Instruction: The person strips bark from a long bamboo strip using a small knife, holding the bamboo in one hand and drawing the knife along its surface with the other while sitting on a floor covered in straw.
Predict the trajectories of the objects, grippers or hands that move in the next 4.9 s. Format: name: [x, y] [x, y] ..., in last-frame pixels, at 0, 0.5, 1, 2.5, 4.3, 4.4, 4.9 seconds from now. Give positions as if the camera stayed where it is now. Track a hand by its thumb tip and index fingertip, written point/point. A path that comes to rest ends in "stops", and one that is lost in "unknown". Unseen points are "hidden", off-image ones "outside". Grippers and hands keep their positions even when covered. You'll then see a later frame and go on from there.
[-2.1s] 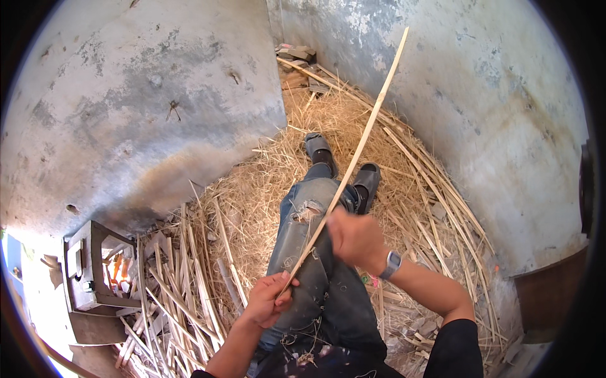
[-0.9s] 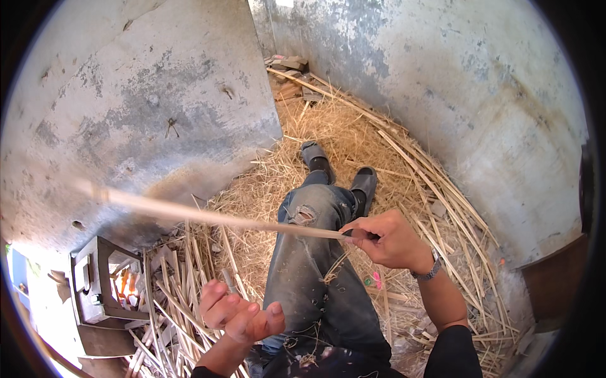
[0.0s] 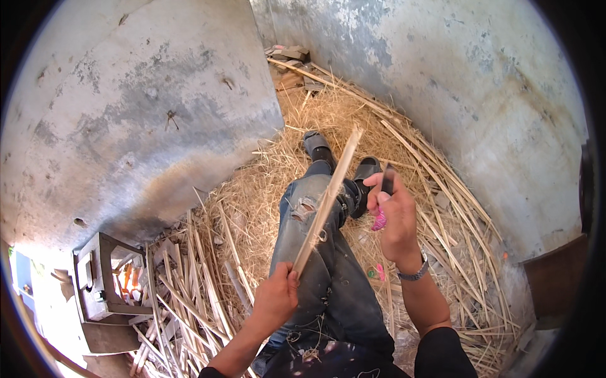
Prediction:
long bamboo strip: [314, 232] [313, 235] [311, 231] [304, 238] [307, 230] stops
small knife with pink handle: [385, 191] [326, 256] [319, 247] [377, 129] [329, 209] [344, 181] [336, 179]
left hand: [295, 274]/[293, 271] [293, 271]/[291, 262] [296, 271]/[293, 254] [282, 279]/[279, 281] [291, 274]/[289, 259] [291, 274]/[289, 259] [283, 266]/[293, 270]
right hand: [373, 193]/[365, 181] [331, 259]/[325, 254] [327, 255]/[329, 247] [374, 135]/[388, 146] [336, 204]/[356, 206] [345, 181]/[363, 186] [330, 199]/[350, 201]

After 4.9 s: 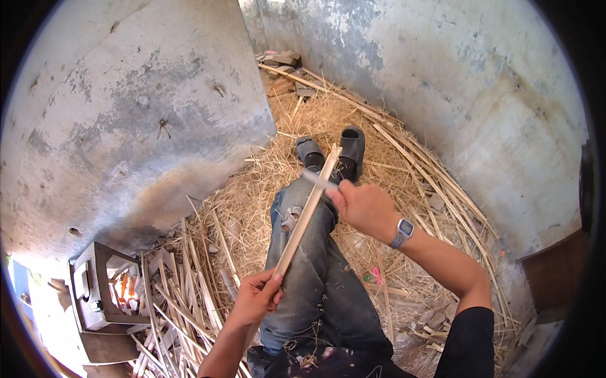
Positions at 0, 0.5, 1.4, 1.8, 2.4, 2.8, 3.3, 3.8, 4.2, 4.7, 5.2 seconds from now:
long bamboo strip: [295, 238] [294, 239] [200, 265] [249, 147] [299, 137] [316, 142] [311, 142] [310, 141] [309, 140] [303, 137] [296, 139]
small knife with pink handle: [328, 185] [325, 199] [343, 211] [379, 227] [338, 234] [323, 219] [314, 236] [313, 237] [308, 252] [301, 293] [303, 242]
left hand: [277, 274]/[287, 278] [276, 275]/[288, 279] [235, 252]/[227, 252] [204, 192]/[140, 164] [307, 170]/[310, 174] [318, 164]/[318, 170] [313, 160]/[315, 166] [313, 158]/[313, 168] [309, 156]/[315, 164] [305, 151]/[314, 158] [294, 149]/[307, 163]
right hand: [322, 206]/[342, 208] [327, 209]/[348, 209] [336, 226]/[361, 220] [341, 243]/[362, 252] [341, 244]/[339, 252] [328, 223]/[342, 232] [317, 240]/[336, 245] [316, 240]/[337, 245] [312, 256]/[333, 260] [305, 297]/[324, 296] [306, 246]/[326, 251]

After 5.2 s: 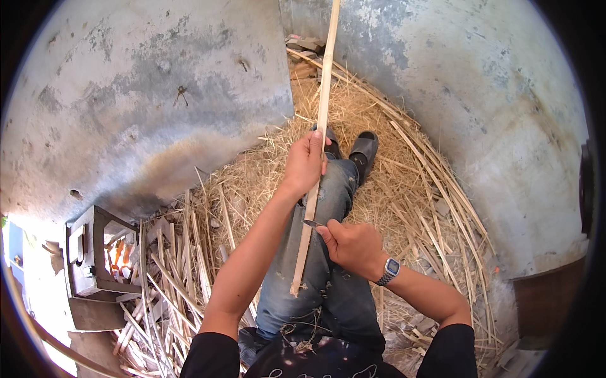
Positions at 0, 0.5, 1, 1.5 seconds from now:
long bamboo strip: [322, 121] [316, 121] [308, 129] [316, 131]
small knife with pink handle: [316, 225] [303, 277] [313, 211] [312, 280]
left hand: [319, 131]/[329, 147] [311, 130]/[323, 148] [302, 133]/[314, 154] [311, 131]/[321, 154]
right hand: [319, 229]/[337, 237] [309, 276]/[329, 278] [317, 214]/[335, 221] [312, 278]/[332, 280]

